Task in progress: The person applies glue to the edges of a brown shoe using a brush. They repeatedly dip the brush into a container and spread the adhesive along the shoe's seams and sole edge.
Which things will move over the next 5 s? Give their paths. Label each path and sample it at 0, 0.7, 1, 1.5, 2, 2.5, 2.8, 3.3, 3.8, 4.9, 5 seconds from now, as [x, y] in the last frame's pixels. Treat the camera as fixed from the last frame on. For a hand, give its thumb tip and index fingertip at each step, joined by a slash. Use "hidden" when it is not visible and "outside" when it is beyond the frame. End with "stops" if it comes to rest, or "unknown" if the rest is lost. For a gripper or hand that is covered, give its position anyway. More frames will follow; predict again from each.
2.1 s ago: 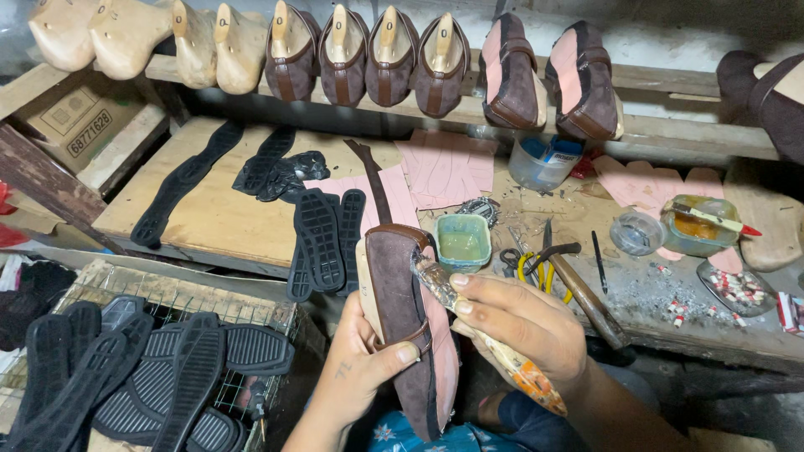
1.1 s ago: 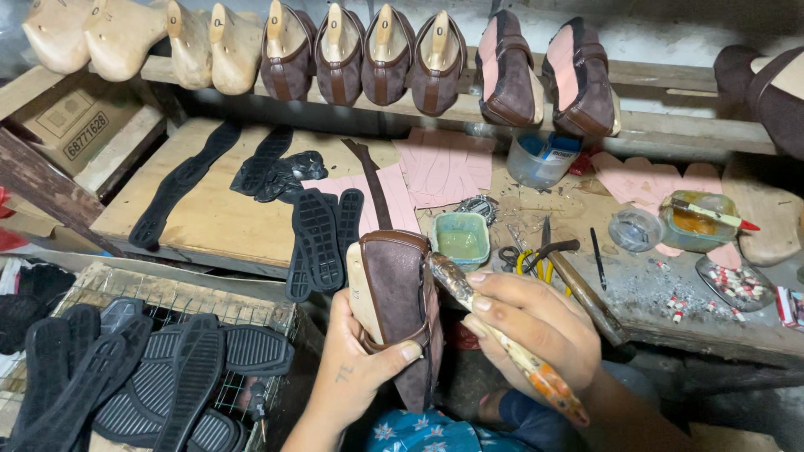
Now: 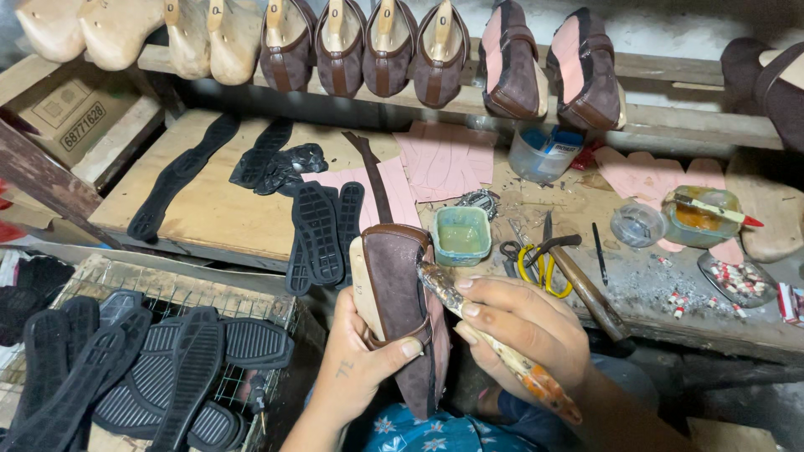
brown suede strap shoe on a last: [401, 314] [403, 313] [403, 313] [403, 312] [400, 310] [400, 311] [399, 309] [404, 312] [388, 325] [390, 345] [388, 345]
glue brush with orange-tipped handle: [500, 343] [507, 334] [503, 341] [517, 324] [507, 331] [501, 337] [497, 338] [513, 305] [499, 277] [490, 303] [490, 307]
left hand: [414, 342]/[387, 288] [416, 340]/[389, 284] [414, 338]/[389, 284] [419, 343]/[387, 283] [418, 339]/[387, 282] [415, 339]/[387, 284] [412, 335]/[386, 283] [407, 336]/[389, 282] [349, 295]/[398, 289] [366, 324]/[376, 283] [367, 323]/[374, 281]
right hand: [466, 337]/[476, 309] [474, 331]/[483, 302] [472, 335]/[476, 308] [480, 306]/[497, 284] [471, 323]/[483, 296] [472, 333]/[475, 305] [468, 333]/[471, 308] [482, 306]/[486, 288] [470, 295]/[468, 270] [463, 297]/[462, 279] [465, 303]/[461, 286]

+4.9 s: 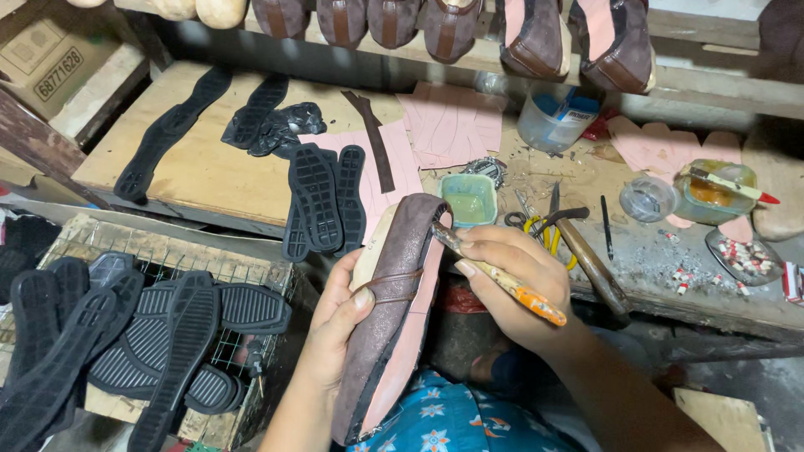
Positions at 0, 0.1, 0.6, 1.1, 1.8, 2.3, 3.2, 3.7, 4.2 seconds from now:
brown suede strap shoe on a last: [391, 314] [389, 314] [391, 311] [389, 292] [391, 286] [356, 296] [510, 197] [728, 21] [700, 26]
glue brush with orange-tipped handle: [499, 275] [498, 279] [493, 298] [473, 340] [469, 268] [505, 228] [505, 236] stops
left hand: [367, 292]/[377, 250] [368, 291]/[375, 249] [370, 290]/[374, 248] [363, 258]/[387, 239] [367, 253]/[399, 226] [327, 272]/[370, 261] [394, 233]/[459, 242] unknown
right hand: [469, 268]/[469, 249] [470, 274]/[468, 256] [470, 305]/[460, 283] [456, 344]/[443, 328] [448, 289]/[450, 270] [496, 237]/[508, 224] [580, 269]/[580, 210] [700, 83]/[798, 19] [654, 91]/[726, 26]

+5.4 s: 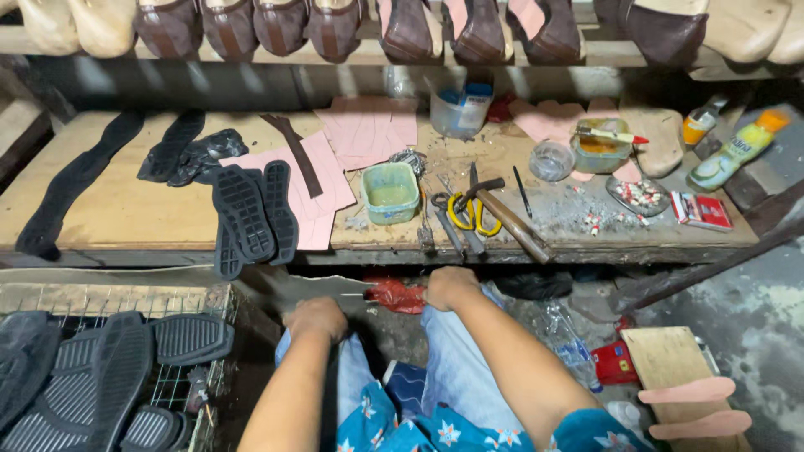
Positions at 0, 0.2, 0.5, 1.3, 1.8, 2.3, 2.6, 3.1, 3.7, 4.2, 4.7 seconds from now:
brown suede strap shoe on a last: [656, 28] [656, 28] [656, 28] [656, 28] [656, 28] [656, 28] [656, 28] [656, 28] [656, 28] [657, 17] [472, 208]
glue brush with orange-tipped handle: [425, 226] [425, 226] [425, 226] [425, 226] [425, 226] [425, 226] [425, 226] [425, 226] [425, 226] [425, 226] [434, 212]
left hand: [338, 321]/[329, 315] [321, 321]/[311, 315] [335, 313]/[315, 309] [282, 209]/[247, 174] [298, 226]/[267, 199] [302, 224]/[270, 198] [305, 233]/[272, 206] [315, 236]/[284, 209] [313, 239]/[276, 206] [308, 233]/[277, 206] [302, 211]/[337, 216]
right hand: [424, 298]/[439, 291] [438, 293]/[454, 288] [451, 292]/[469, 289] [460, 286]/[475, 288] [421, 313]/[421, 299] [323, 31]/outside [312, 25]/[315, 7] [321, 56]/[326, 23] outside [645, 47]/[710, 18] [581, 179]/[539, 165]

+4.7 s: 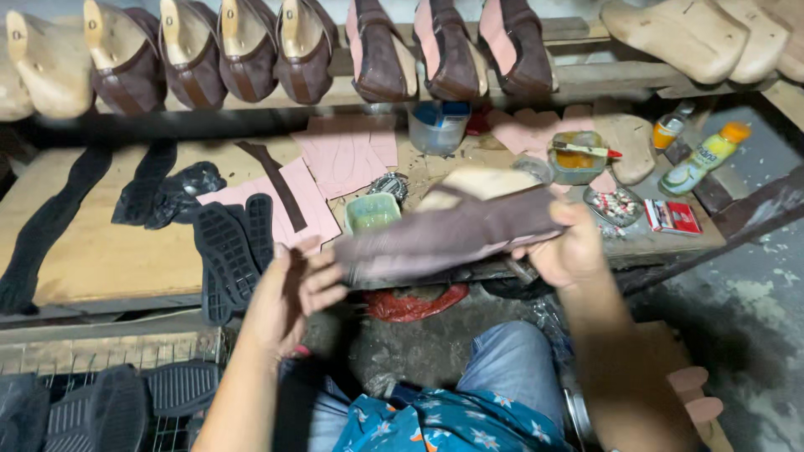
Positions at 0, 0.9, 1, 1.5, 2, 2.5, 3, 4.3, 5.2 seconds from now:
brown suede strap shoe on a last: [452, 232] [301, 365] [299, 367] [291, 375] [287, 367] [313, 345] [309, 344] [306, 351] [305, 351]
glue brush with orange-tipped handle: [418, 234] [427, 209] [428, 192] [378, 197] [425, 201] [407, 226] [414, 268] [404, 294] [405, 306]
left hand: [283, 250]/[319, 247] [245, 367]/[315, 337] [242, 367]/[312, 336] [233, 383]/[303, 348] [221, 372]/[305, 330] [261, 359]/[329, 330] [269, 378]/[296, 320] [266, 381]/[288, 324] [267, 375]/[290, 323]
right hand: [556, 205]/[515, 189] [419, 210]/[426, 204] [413, 200]/[418, 198] [371, 208]/[380, 202] [414, 202]/[416, 205] [389, 244]/[390, 221] [385, 281]/[386, 258] [372, 304]/[371, 283] [373, 321]/[371, 297]

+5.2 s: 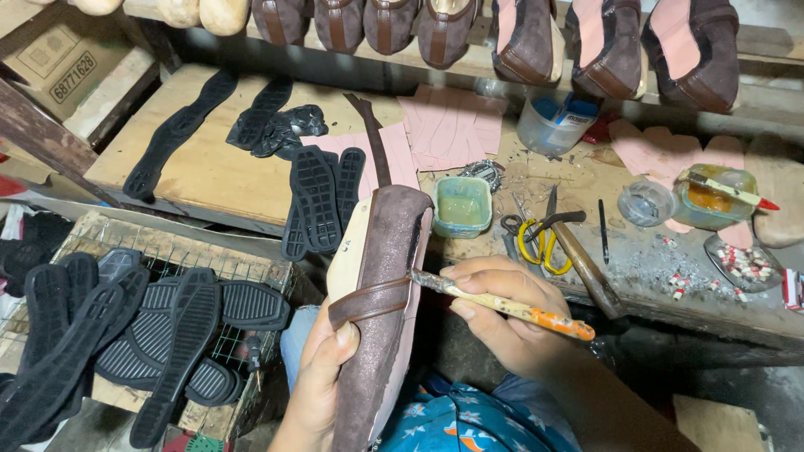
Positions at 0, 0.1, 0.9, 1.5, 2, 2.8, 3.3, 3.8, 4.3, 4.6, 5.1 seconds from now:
brown suede strap shoe on a last: [379, 314] [378, 314] [374, 310] [378, 301] [401, 239] [359, 264] [392, 274] [354, 274] [373, 271] [385, 273] [384, 273]
glue brush with orange-tipped handle: [501, 304] [504, 303] [501, 298] [479, 313] [507, 187] [379, 223] [427, 249] [455, 232] [478, 270] [486, 274] [483, 274]
left hand: [348, 327]/[372, 283] [346, 328]/[371, 283] [343, 327]/[370, 282] [345, 304]/[377, 273] [358, 228]/[423, 203] [323, 265]/[352, 228] [352, 267]/[387, 236] [317, 280]/[366, 246] [332, 278]/[387, 249] [355, 282]/[393, 247] [360, 281]/[385, 246]
right hand: [460, 308]/[469, 284] [463, 306]/[470, 284] [461, 299]/[469, 275] [443, 308]/[453, 284] [471, 196]/[467, 172] [387, 212]/[372, 190] [415, 242]/[413, 215] [419, 246]/[417, 219] [440, 266]/[437, 242] [447, 267]/[448, 243] [443, 267]/[443, 246]

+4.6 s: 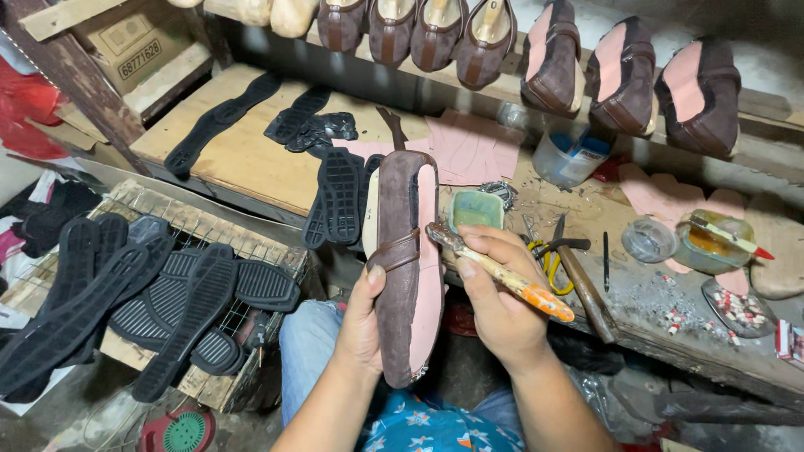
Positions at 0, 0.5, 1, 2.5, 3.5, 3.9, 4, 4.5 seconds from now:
glue brush with orange-tipped handle: [500, 272] [497, 273] [496, 271] [481, 280] [507, 256] [489, 204] [485, 206] [518, 214]
left hand: [378, 268]/[413, 245] [383, 268]/[407, 243] [382, 263]/[415, 243] [372, 262]/[412, 253] [371, 261]/[408, 250] [355, 258]/[405, 249] stops
right hand: [465, 263]/[468, 241] [461, 263]/[464, 243] [461, 258]/[466, 241] [447, 271]/[449, 253] [473, 247]/[475, 234] [473, 212]/[494, 204] [470, 214]/[493, 204] [501, 215]/[503, 218]

